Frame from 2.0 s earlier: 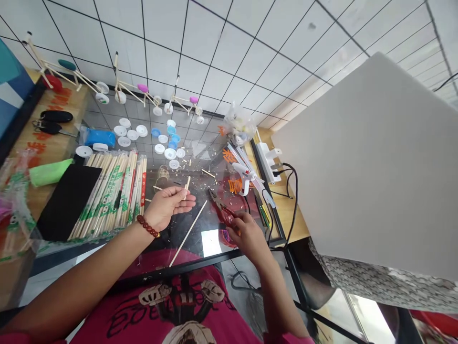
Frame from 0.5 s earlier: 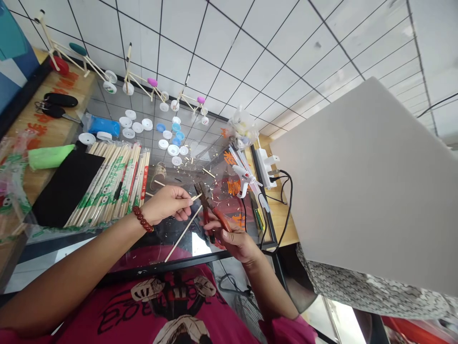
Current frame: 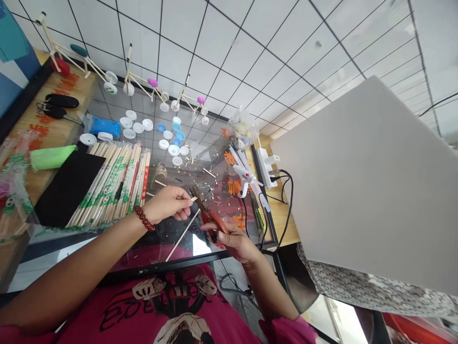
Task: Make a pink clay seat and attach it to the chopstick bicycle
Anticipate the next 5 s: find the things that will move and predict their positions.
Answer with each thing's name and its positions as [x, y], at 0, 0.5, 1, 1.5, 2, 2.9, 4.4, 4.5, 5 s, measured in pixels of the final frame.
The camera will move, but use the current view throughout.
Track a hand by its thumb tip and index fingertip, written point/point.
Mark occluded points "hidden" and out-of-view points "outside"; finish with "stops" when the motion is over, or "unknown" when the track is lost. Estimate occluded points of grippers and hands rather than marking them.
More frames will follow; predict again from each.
red-handled pliers: [207, 212] [206, 214] [214, 211] [207, 206] [202, 205] [219, 206] [208, 209] stops
short chopstick piece: [193, 200] [192, 201] [195, 199] [193, 194] [187, 192] [187, 184] [191, 189] [192, 190] [195, 196]
left hand: [196, 203]/[191, 206] [193, 204]/[189, 209] [192, 202]/[193, 209] [189, 196]/[192, 199] [181, 193]/[184, 196] [192, 186]/[189, 189] [199, 192]/[192, 193] [199, 194]/[193, 195] [203, 200]/[194, 200]
right hand: [217, 235]/[203, 228] [209, 234]/[202, 234] [214, 229]/[216, 212] [207, 227]/[208, 218] [207, 221]/[205, 216] [223, 224]/[229, 205] [216, 237]/[214, 223] [218, 238]/[212, 222] [216, 236]/[208, 219]

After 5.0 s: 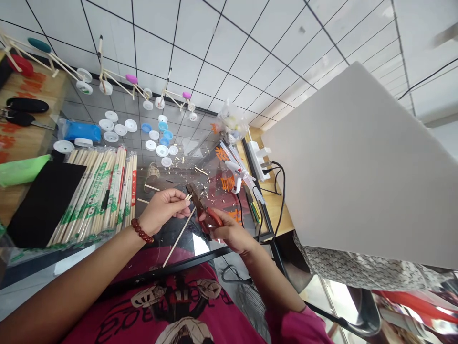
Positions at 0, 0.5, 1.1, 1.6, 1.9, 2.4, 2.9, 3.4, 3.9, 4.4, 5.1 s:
short chopstick piece: [188, 198] [187, 198] [182, 195] [181, 199] [180, 198] [173, 195] [184, 198] stops
left hand: [195, 202]/[187, 202] [193, 201]/[184, 204] [191, 197]/[185, 199] [190, 201]/[185, 204] [188, 200]/[183, 204] [184, 196]/[178, 198] [186, 201]/[182, 201] stops

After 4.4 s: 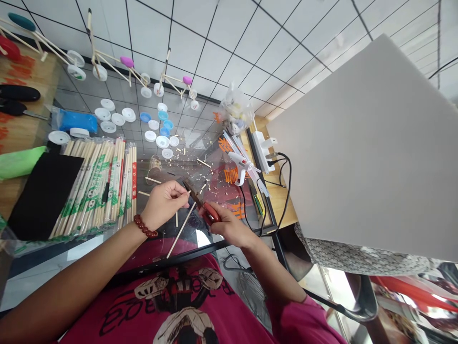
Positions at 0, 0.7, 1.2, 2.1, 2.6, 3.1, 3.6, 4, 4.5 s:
red-handled pliers: [202, 205] [203, 205] [201, 206] [201, 208] [202, 206] [205, 202] [208, 196] [204, 201] [199, 203]
left hand: [191, 195]/[186, 197] [191, 193]/[186, 195] [192, 194]/[186, 196] [192, 197]/[186, 199] [193, 197]/[190, 195] [194, 191]/[190, 194] [188, 187]/[188, 186] [193, 189]/[187, 188] [190, 186]/[182, 183]
right hand: [212, 231]/[201, 216] [211, 233]/[202, 213] [211, 233]/[200, 214] [205, 228]/[203, 215] [211, 234]/[205, 206] [214, 227]/[208, 206] [208, 213]/[209, 201] [212, 228]/[211, 213] [208, 231]/[205, 216]

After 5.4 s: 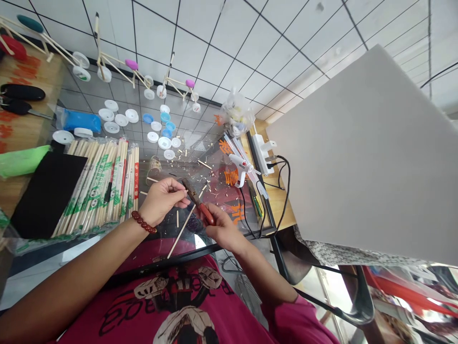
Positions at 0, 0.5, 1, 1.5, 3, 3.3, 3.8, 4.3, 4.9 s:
red-handled pliers: [199, 204] [199, 204] [200, 202] [201, 203] [217, 188] [220, 193] [226, 205] [226, 212] [226, 212]
left hand: [191, 192]/[183, 190] [191, 190]/[183, 189] [194, 190]/[184, 189] [194, 191]/[184, 190] [187, 186]/[187, 189] [184, 185]/[188, 186] [192, 190]/[188, 189] [191, 189]/[188, 187] [189, 184]/[185, 183]
right hand: [207, 231]/[201, 219] [209, 234]/[204, 218] [200, 218]/[201, 206] [202, 217]/[203, 215] [208, 193]/[215, 192] [212, 199]/[224, 190] [205, 188]/[206, 177] [190, 184]/[185, 181] [190, 189]/[190, 191]

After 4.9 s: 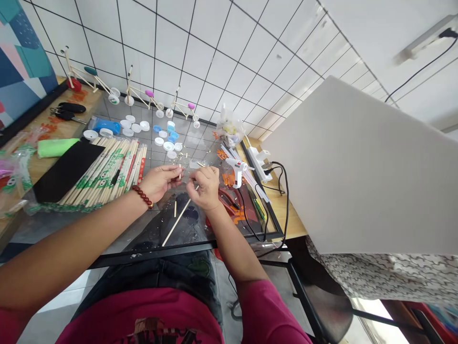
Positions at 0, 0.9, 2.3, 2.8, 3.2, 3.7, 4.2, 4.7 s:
short chopstick piece: [180, 172] [167, 157] [146, 140] [159, 156] [171, 164] [170, 166] [172, 168] [173, 170]
short chopstick piece: [175, 208] [171, 208] [148, 142] [161, 157] [173, 164] [171, 166] [174, 168] [175, 170]
left hand: [186, 171]/[183, 170] [173, 153]/[167, 156] [151, 137]/[148, 139] [164, 151]/[161, 152] [179, 165]/[176, 165] [178, 165]/[173, 166] [180, 167]/[178, 168] [182, 170]/[179, 170]
right hand: [188, 179]/[188, 182] [173, 202]/[173, 206] [160, 175]/[160, 175] [167, 173]/[169, 176] [174, 166]/[173, 169] [170, 172]/[170, 175] [173, 175]/[178, 167] [172, 179]/[175, 159]

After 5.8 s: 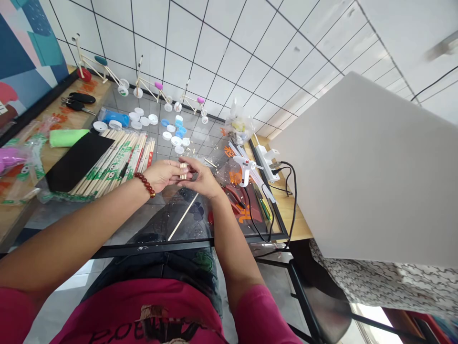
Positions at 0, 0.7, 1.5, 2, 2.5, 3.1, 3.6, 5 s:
red-handled pliers: [232, 196] [232, 196] [232, 196] [232, 196] [227, 185] [229, 190] [233, 192] [265, 192]
long wooden chopstick: [183, 216] [183, 216] [183, 216] [183, 216] [183, 216] [197, 197] [185, 200] [185, 200]
short chopstick piece: [183, 171] [186, 172] [187, 172] [186, 171] [172, 169] stops
short chopstick piece: [185, 171] [189, 172] [191, 172] [190, 171] [175, 172] [183, 183] stops
short chopstick piece: [186, 171] [189, 172] [190, 172] [189, 171] [174, 167] [178, 162] stops
left hand: [194, 172]/[190, 170] [194, 172]/[191, 172] [191, 172]/[189, 171] [194, 173]/[190, 172] [171, 165]/[171, 161] [191, 208]/[188, 211] [187, 184]/[182, 185] unknown
right hand: [177, 185]/[177, 160] [182, 184]/[182, 155] [181, 183]/[178, 163] [182, 184]/[180, 160] [213, 189]/[213, 176] [223, 195]/[227, 194] [222, 195]/[226, 197] [237, 193]/[239, 202]

